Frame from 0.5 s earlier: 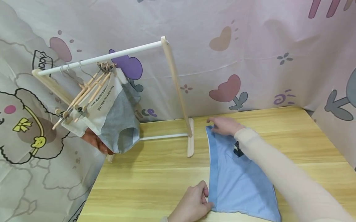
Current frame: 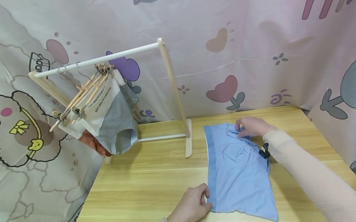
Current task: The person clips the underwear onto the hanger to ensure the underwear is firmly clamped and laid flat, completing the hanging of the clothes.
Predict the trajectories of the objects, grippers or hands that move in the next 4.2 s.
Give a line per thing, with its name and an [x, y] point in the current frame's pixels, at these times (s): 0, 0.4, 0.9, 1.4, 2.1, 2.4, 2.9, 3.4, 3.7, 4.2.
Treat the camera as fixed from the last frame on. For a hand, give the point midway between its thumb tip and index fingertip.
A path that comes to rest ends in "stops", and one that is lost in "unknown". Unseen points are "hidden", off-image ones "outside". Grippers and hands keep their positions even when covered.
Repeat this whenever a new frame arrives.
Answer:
left hand: [207, 205] [207, 206] [207, 207] [212, 164] [211, 145] stops
right hand: [236, 135] [231, 132] [249, 121] [231, 136] [237, 141] [243, 143] [232, 134] [244, 127] [240, 130] [239, 124]

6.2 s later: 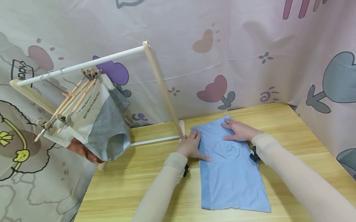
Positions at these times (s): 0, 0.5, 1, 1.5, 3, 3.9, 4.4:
left hand: [203, 145] [205, 145] [207, 171] [208, 172] [106, 130] [38, 122] [42, 117]
right hand: [220, 131] [222, 133] [240, 161] [238, 159] [222, 151] [220, 150] [215, 154]

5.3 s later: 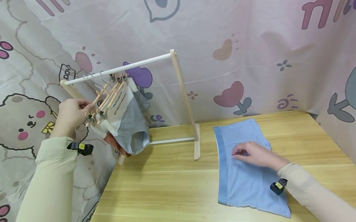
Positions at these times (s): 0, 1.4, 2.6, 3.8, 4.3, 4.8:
wooden clip hanger: [99, 96] [85, 109] [107, 168] [168, 178] [198, 166] [209, 160]
left hand: [88, 105] [68, 128] [92, 180] [148, 191] [186, 177] [203, 169]
right hand: [232, 159] [232, 160] [230, 163] [228, 170] [224, 183] [219, 192]

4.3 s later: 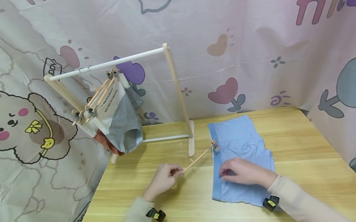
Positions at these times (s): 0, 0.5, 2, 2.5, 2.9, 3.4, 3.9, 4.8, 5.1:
wooden clip hanger: [192, 163] [203, 157] [206, 159] [206, 158] [206, 159] [206, 158] [206, 158] [208, 158] [209, 159]
left hand: [180, 175] [197, 166] [198, 183] [198, 184] [198, 187] [198, 186] [200, 185] [202, 186] [204, 187]
right hand: [218, 180] [213, 189] [214, 195] [214, 201] [214, 200] [214, 198] [216, 196] [216, 198] [216, 199]

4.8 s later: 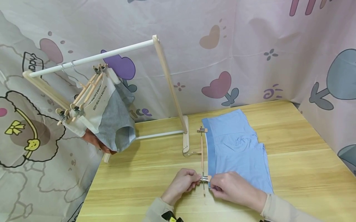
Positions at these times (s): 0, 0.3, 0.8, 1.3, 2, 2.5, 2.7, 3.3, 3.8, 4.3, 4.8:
left hand: [197, 182] [199, 183] [199, 183] [197, 184] [196, 138] [196, 130] [197, 130] [195, 132] [196, 130] [199, 131] [196, 128]
right hand: [211, 194] [211, 195] [209, 197] [211, 191] [212, 134] [206, 122] [204, 122] [202, 122] [203, 122] [204, 123] [206, 121]

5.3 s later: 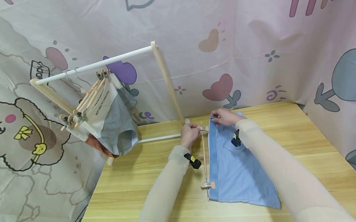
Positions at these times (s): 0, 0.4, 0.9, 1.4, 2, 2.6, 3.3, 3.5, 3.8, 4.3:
left hand: [197, 129] [198, 128] [199, 128] [200, 128] [199, 131] [199, 132] [219, 160] [221, 160] [206, 160] [202, 173]
right hand: [209, 121] [209, 120] [207, 118] [205, 118] [208, 123] [211, 136] [204, 131] stops

